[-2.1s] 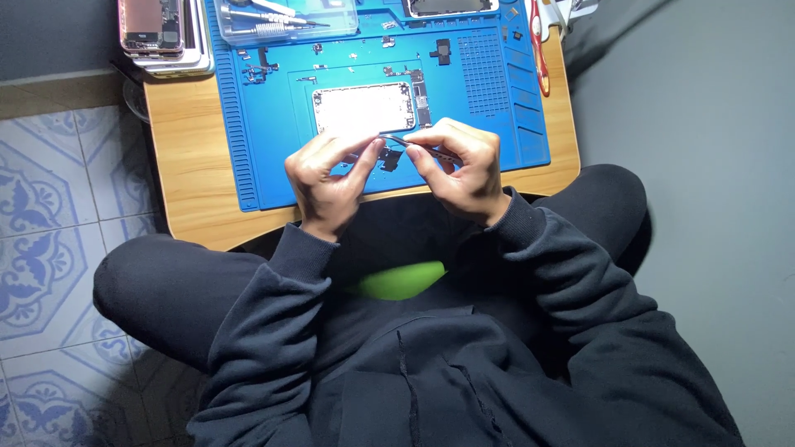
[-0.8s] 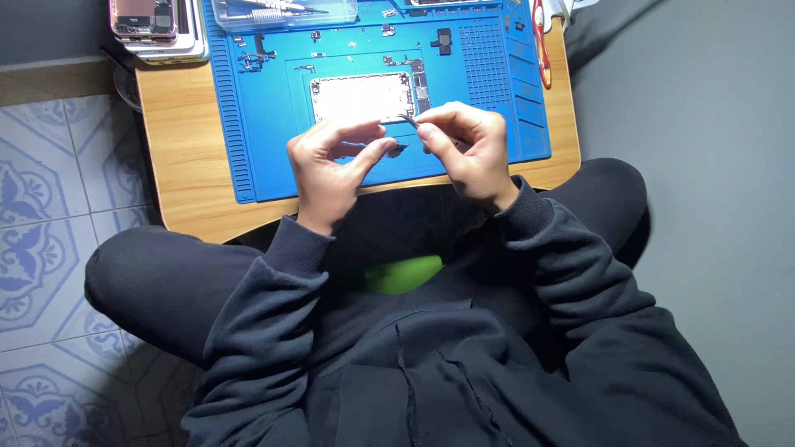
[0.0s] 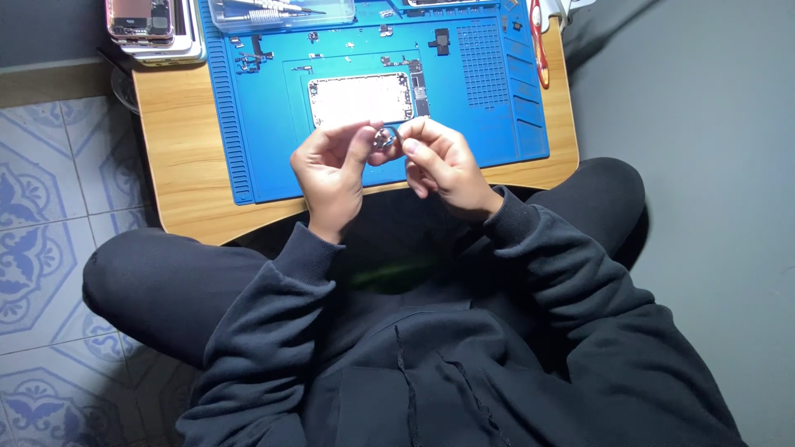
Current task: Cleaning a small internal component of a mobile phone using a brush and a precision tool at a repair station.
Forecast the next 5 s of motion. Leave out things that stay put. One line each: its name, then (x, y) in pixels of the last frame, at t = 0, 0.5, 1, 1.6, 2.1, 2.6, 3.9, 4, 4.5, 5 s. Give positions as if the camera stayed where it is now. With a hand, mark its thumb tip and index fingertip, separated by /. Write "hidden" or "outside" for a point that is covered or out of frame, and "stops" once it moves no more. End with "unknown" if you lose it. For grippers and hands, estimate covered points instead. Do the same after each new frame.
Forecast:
black phone flex cable assembly: (380, 139) (400, 151) (393, 155) (369, 143) (348, 140) (350, 145) (356, 152) stops
left hand: (373, 126)/(368, 116) (398, 153)/(376, 111) (404, 163)/(400, 129) (389, 139)/(369, 151) (370, 124)/(358, 131) (372, 125)/(362, 128) (375, 138)/(375, 140) (377, 138)/(376, 139) stops

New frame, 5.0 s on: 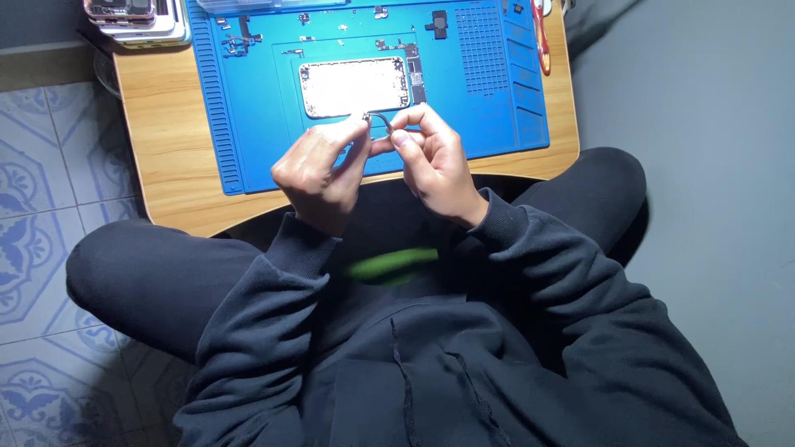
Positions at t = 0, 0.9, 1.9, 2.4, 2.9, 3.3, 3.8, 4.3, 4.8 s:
black curved tweezers: (393, 132) (393, 130) (393, 131) (400, 129) (432, 127) (434, 125) (431, 127) stops
left hand: (372, 128)/(370, 122) (365, 126)/(370, 123) (370, 122)/(371, 126) (377, 123)/(369, 120) (383, 132)/(375, 110) (382, 137)/(373, 114) stops
right hand: (397, 136)/(390, 129) (399, 133)/(391, 126) (399, 135)/(390, 129) (404, 129)/(398, 121) (410, 123)/(407, 117) (412, 124)/(407, 117) (410, 124)/(404, 119) stops

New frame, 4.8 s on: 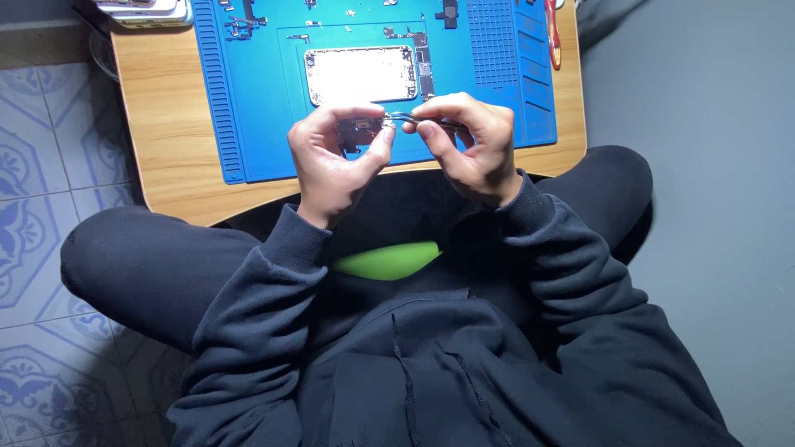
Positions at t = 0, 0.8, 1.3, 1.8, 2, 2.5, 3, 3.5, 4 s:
black phone flex cable assembly: (359, 130) (359, 129) (358, 131) (371, 140) (373, 141) (379, 141) (377, 148) (380, 144) (480, 45)
black curved tweezers: (441, 123) (441, 123) (442, 124) (449, 142) (451, 144) (454, 146) (456, 149) (458, 149) (542, 69)
left hand: (393, 132)/(383, 110) (393, 131)/(383, 115) (393, 130)/(384, 115) (410, 137)/(405, 134) (407, 139)/(406, 132) (408, 144)/(410, 136) (403, 145)/(407, 140) (407, 140)/(412, 135) (387, 116)/(381, 91)
right hand: (418, 120)/(411, 113) (419, 118)/(411, 113) (421, 119)/(415, 116) (407, 134)/(404, 118) (406, 132)/(402, 126) (408, 132)/(405, 133) (410, 131)/(407, 131) (413, 139)/(415, 135) (500, 58)/(506, 65)

